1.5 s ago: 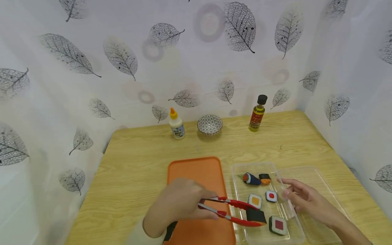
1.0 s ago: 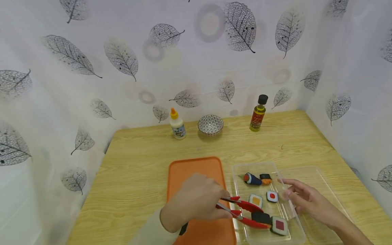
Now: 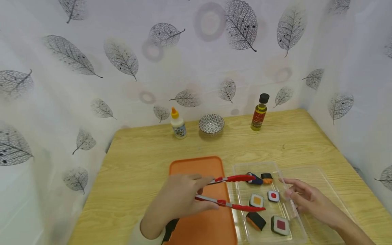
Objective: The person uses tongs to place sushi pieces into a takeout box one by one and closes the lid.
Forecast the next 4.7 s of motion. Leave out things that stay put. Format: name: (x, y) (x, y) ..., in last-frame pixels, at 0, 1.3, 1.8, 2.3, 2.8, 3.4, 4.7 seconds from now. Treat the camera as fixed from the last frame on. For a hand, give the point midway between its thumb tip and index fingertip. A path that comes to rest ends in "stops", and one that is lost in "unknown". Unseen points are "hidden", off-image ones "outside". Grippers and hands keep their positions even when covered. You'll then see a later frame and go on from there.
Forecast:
red and steel tongs: (222, 192) (138, 189) (143, 192) (144, 192) (143, 197) stops
clear plastic lid: (315, 203) (315, 203) (315, 203) (315, 203) (315, 203) (315, 203) (332, 194)
left hand: (216, 196) (137, 198) (139, 197) (145, 200) (248, 168) (325, 177) (326, 167)
right hand: (285, 185) (285, 185) (286, 185) (289, 187) (324, 180) (337, 188) (354, 181)

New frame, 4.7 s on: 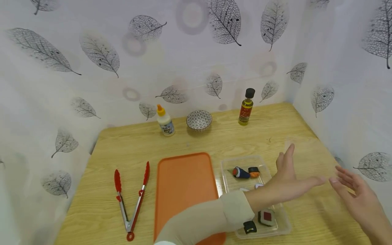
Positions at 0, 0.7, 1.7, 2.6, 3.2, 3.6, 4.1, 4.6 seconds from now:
clear plastic lid: (314, 185) (324, 157) (253, 192) (252, 197) stops
left hand: (308, 159) (277, 145) (268, 210) (260, 219) (243, 166) (242, 164) (242, 165) (248, 181)
right hand: (335, 171) (356, 155) (267, 198) (257, 207) (257, 161) (248, 163) (246, 163) (249, 166)

